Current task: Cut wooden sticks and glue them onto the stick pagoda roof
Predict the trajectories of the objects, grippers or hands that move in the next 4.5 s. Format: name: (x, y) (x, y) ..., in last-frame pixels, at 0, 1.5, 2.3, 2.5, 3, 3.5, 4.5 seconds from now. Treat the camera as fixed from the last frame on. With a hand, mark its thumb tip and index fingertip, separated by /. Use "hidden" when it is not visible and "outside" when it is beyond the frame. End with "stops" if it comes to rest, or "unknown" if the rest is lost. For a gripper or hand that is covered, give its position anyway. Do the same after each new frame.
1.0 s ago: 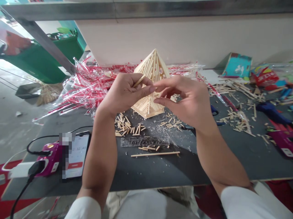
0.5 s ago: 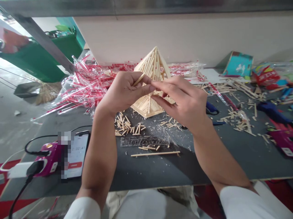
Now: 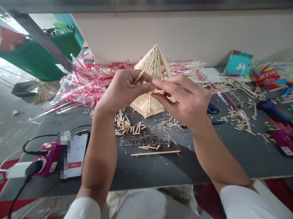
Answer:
left hand: (154, 86)/(153, 89) (145, 83)/(144, 85) (145, 84)/(144, 86) (147, 83)/(146, 84) (146, 77)/(142, 65) (152, 79)/(142, 66) unknown
right hand: (158, 96)/(152, 82) (158, 90)/(152, 81) (158, 90)/(153, 81) (158, 90)/(155, 85) (158, 91)/(153, 86) (158, 90)/(153, 86) (175, 81)/(167, 83)

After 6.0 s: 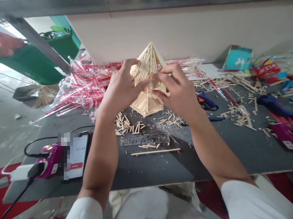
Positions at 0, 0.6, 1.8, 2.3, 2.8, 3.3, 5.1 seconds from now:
left hand: (147, 86)/(140, 66) (147, 85)/(139, 65) (149, 89)/(139, 63) (150, 89)/(141, 63) (150, 89)/(142, 63) (152, 90)/(141, 62) unknown
right hand: (152, 91)/(152, 78) (156, 87)/(155, 87) (157, 88)/(158, 76) (153, 89)/(154, 76) (155, 88)/(154, 79) (155, 88)/(153, 82) (165, 90)/(165, 93)

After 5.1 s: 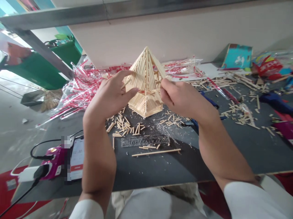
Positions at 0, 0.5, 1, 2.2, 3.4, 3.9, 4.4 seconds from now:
short wooden stick: hidden hidden hidden (132, 123) (103, 116) (100, 114) (90, 117)
right hand: (162, 91)/(162, 95) (163, 100)/(161, 104) (180, 104)/(173, 110) (181, 107)/(181, 106) (171, 114)/(177, 118) (177, 115)/(170, 117) (180, 112)/(177, 113)

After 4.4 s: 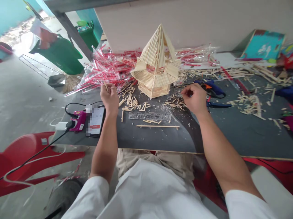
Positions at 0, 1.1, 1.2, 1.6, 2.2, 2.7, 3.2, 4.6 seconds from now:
short wooden stick: (107, 88) hidden hidden hidden hidden (158, 104) (158, 102) (158, 72)
left hand: (113, 85)/(112, 88) (129, 92)/(127, 94) (131, 93)/(128, 94) (132, 94)/(129, 94) (131, 92)/(130, 92) (155, 107)/(155, 107) (157, 104)/(156, 104) (159, 72)/(156, 76)
right hand: (185, 94)/(182, 94) (180, 95)/(179, 95) (180, 95)/(179, 94) (178, 96)/(177, 96) (176, 94)/(174, 96) (163, 105)/(159, 105) (160, 104)/(160, 105) (170, 56)/(168, 61)

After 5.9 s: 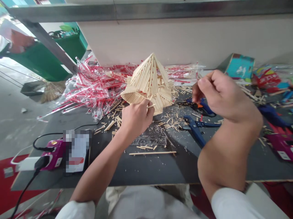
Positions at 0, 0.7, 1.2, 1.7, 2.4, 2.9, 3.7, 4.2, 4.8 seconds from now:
left hand: (150, 106)/(149, 108) (150, 104)/(149, 106) (152, 101)/(150, 107) (149, 103)/(149, 106) (151, 104)/(150, 102) (150, 105)/(149, 101) (151, 100)/(150, 101) (151, 101)/(151, 103) (152, 102)/(149, 100)
right hand: (196, 79)/(201, 88) (180, 83)/(178, 76) (163, 93)/(165, 77) (153, 93)/(162, 76) (149, 92)/(164, 73) (150, 90)/(163, 74) (153, 87)/(164, 73) (153, 89)/(165, 73) (152, 89)/(165, 73)

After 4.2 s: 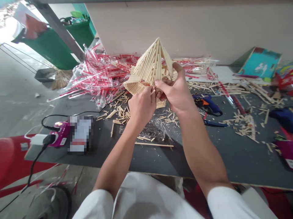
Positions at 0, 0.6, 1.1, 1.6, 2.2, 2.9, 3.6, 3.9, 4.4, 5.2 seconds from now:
short wooden stick: (153, 92) (154, 93) (155, 88) (156, 89) (157, 107) (148, 129) (150, 125) (150, 126) (149, 126) (153, 126)
left hand: (152, 91)/(152, 94) (153, 93)/(151, 91) (156, 87)/(156, 92) (157, 88)/(157, 95) (159, 108)/(156, 116) (146, 131)/(142, 135) (147, 127)/(145, 131) (147, 128)/(146, 132) (147, 127)/(146, 131) (152, 128)/(152, 125)
right hand: (155, 79)/(170, 63) (154, 79)/(170, 63) (156, 78)/(168, 60) (161, 74)/(169, 60) (168, 82)/(172, 74) (149, 132)/(151, 129) (150, 127)/(152, 127) (149, 127)/(152, 127) (149, 127)/(152, 127) (156, 129)/(159, 127)

